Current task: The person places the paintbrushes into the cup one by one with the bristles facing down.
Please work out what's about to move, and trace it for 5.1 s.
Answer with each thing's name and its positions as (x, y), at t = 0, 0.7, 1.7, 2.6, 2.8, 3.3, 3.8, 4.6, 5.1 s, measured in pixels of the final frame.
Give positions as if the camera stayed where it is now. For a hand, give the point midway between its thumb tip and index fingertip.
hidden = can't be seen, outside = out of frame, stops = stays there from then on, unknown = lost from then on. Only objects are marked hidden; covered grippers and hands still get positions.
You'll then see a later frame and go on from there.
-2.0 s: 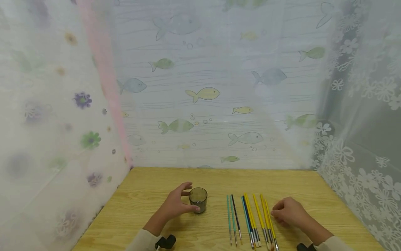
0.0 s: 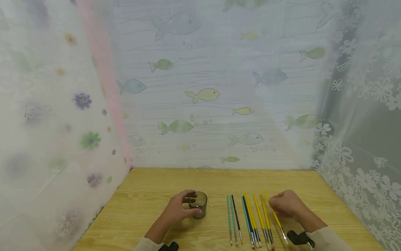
thin yellow paintbrush: (276, 217) (263, 201) (241, 182) (225, 177) (223, 178) (213, 186) (210, 191) (207, 195) (207, 196)
right hand: (270, 206) (258, 189) (240, 173) (225, 173) (222, 175) (213, 181) (210, 186) (206, 191) (206, 192)

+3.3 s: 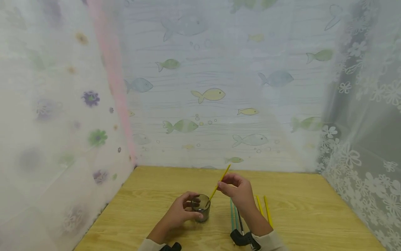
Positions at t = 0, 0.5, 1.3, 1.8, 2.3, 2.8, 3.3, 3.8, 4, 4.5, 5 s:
thin yellow paintbrush: (217, 186) (214, 191) (211, 195) stops
right hand: (218, 181) (214, 186) (210, 191) (210, 192) (210, 192) (213, 193) (220, 195) (232, 199) (237, 201) (253, 206) (266, 209)

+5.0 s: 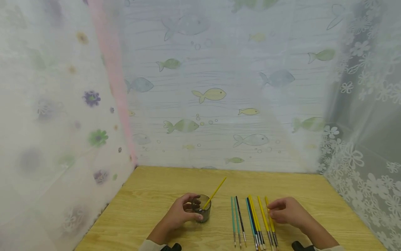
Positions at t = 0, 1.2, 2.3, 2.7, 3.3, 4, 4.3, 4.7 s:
thick yellow paintbrush with brown bristles: (272, 224) (272, 223) (270, 216) (267, 208) (261, 196) (257, 191) (255, 186) (248, 181)
right hand: (267, 210) (266, 218) (265, 209) (263, 199) (259, 187) (257, 179) (258, 176) (250, 174)

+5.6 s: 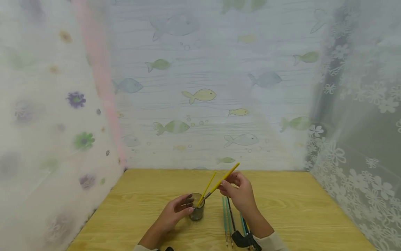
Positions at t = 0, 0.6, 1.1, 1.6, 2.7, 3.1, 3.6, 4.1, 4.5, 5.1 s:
smoky glass cup: (196, 207) (196, 207) (198, 203) (198, 199) stops
thick yellow paintbrush with brown bristles: (219, 185) (213, 190) (212, 191) (212, 183) stops
left hand: (190, 200) (193, 200) (195, 196) (194, 193) stops
right hand: (221, 180) (213, 187) (212, 190) (215, 189) (252, 197) (265, 201) (255, 206) (249, 210) (249, 210) (250, 202)

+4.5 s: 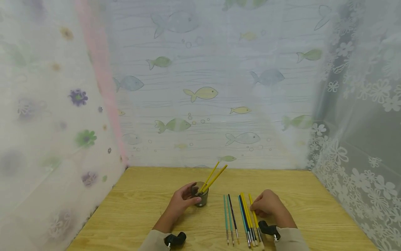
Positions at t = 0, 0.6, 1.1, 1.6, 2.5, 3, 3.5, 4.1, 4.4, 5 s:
yellow paintbrush with pale flat bristles: (256, 220) (256, 217) (250, 207) (241, 194) (226, 172) (222, 173) (218, 176) (214, 179) stops
right hand: (250, 209) (250, 201) (245, 189) (238, 181) (227, 165) (225, 164) (222, 166) (217, 173) (216, 176) (214, 179)

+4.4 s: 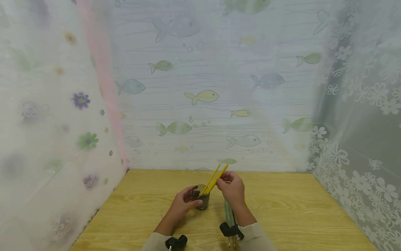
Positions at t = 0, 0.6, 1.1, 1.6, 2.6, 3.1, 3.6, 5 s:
right hand: (216, 178) (215, 181) (217, 181) (227, 183) (252, 202) (257, 207) (251, 209) (244, 212)

